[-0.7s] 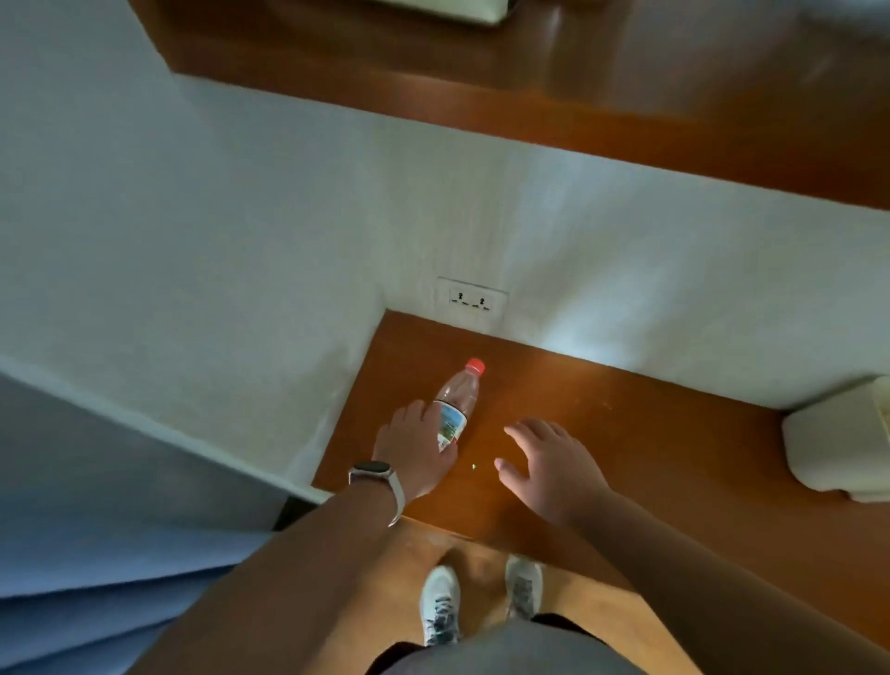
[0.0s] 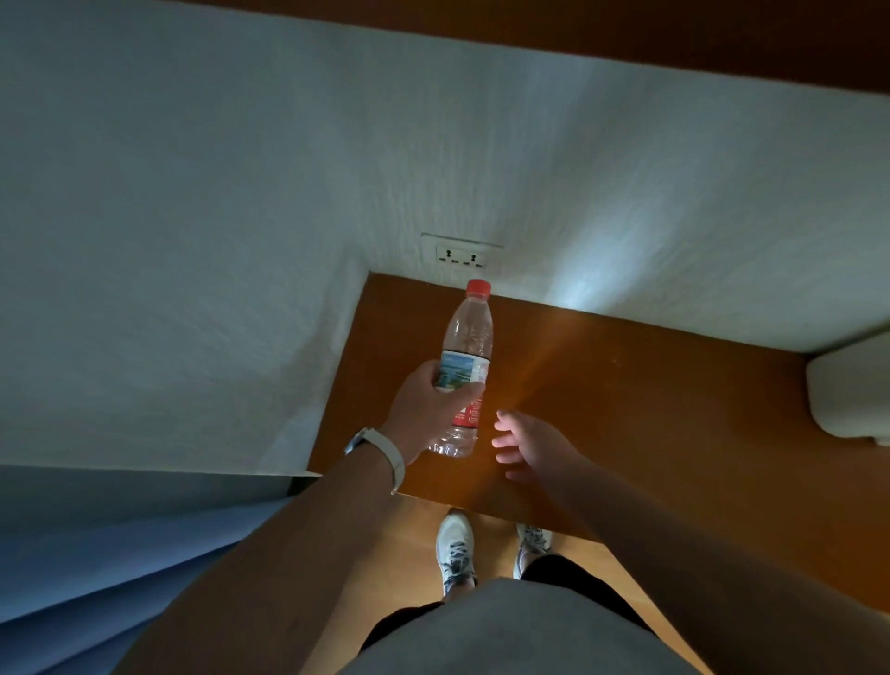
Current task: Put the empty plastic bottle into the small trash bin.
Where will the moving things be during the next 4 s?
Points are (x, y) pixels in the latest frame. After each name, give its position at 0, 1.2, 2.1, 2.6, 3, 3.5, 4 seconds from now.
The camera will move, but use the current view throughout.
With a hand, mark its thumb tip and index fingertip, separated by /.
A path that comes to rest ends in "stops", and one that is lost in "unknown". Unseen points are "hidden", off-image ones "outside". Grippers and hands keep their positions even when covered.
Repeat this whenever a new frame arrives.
clear plastic bottle with red cap: (463, 370) (822, 451) outside outside outside outside outside
left hand: (481, 382)/(462, 368) (846, 485)/(821, 439) outside outside outside outside outside
right hand: (500, 409)/(493, 425) (798, 514)/(754, 510) outside outside outside outside outside

